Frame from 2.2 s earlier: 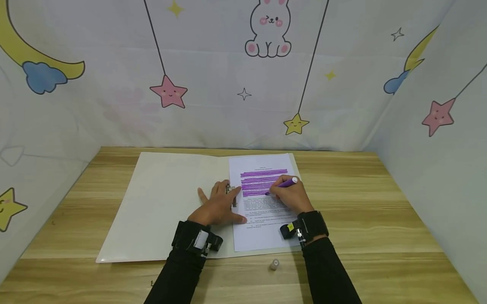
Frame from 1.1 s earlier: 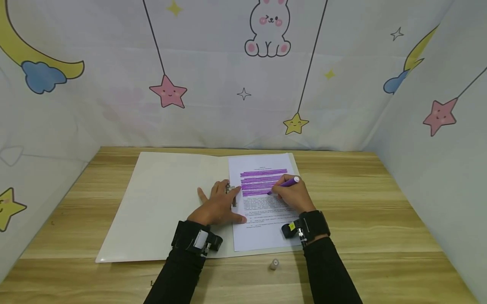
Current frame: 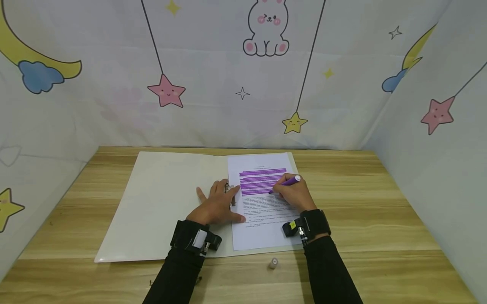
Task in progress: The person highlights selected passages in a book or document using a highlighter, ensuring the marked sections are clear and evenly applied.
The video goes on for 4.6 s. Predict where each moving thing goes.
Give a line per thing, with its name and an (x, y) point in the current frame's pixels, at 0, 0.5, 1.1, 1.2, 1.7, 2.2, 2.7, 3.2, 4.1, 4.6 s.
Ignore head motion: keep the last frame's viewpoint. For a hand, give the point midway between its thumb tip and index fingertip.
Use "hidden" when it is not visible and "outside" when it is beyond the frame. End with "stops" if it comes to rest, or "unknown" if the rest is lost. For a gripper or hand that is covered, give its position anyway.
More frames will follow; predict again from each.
purple highlighter: (287, 183) (288, 183) (289, 183) (289, 183) (291, 183) (293, 183) (293, 183) (294, 182) (297, 182) (299, 183)
right hand: (271, 188) (272, 188) (273, 188) (274, 187) (276, 187) (276, 187) (277, 187) (279, 187) stops

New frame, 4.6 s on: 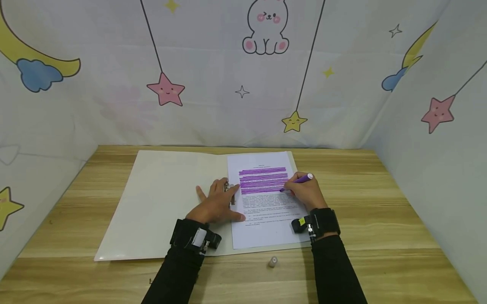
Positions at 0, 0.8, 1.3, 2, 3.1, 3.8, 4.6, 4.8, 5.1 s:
purple highlighter: (298, 182) (301, 182) (303, 181) (305, 181) (308, 181) (314, 179) (262, 184) stops
right hand: (282, 185) (285, 186) (286, 185) (288, 185) (292, 184) (294, 180) (245, 189) stops

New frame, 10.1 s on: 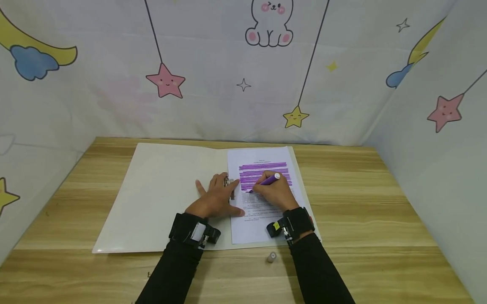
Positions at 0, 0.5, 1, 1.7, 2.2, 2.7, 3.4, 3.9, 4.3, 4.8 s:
purple highlighter: (266, 182) (268, 181) (270, 181) (273, 181) (275, 180) (276, 180) (278, 180) (281, 180) stops
right hand: (252, 187) (253, 187) (256, 187) (259, 186) (260, 186) (262, 185) (265, 185) (267, 185) stops

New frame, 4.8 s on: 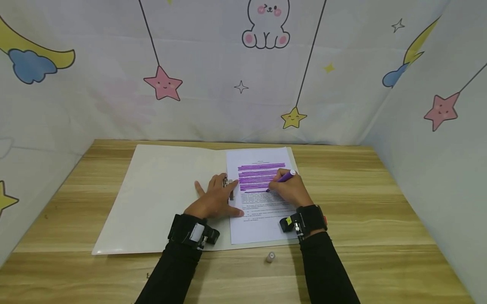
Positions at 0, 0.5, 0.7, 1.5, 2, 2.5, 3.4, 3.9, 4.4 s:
purple highlighter: (282, 180) (285, 180) (286, 180) (290, 180) (293, 179) (295, 179) (298, 179) stops
right hand: (269, 185) (272, 185) (273, 184) (276, 185) (278, 185) (280, 185) (283, 185) stops

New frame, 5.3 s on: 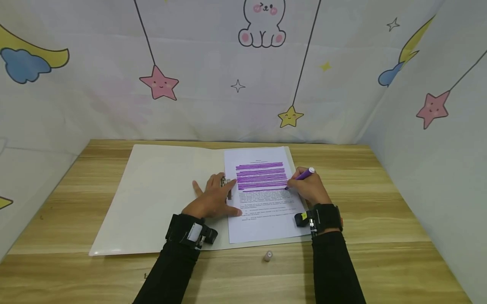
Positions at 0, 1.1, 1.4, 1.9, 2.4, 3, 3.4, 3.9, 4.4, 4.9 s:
purple highlighter: (301, 177) (305, 177) (308, 177) (264, 177) (256, 183) (255, 184) (256, 184) stops
right hand: (286, 183) (290, 182) (291, 181) (248, 181) (241, 188) (241, 189) (241, 189) stops

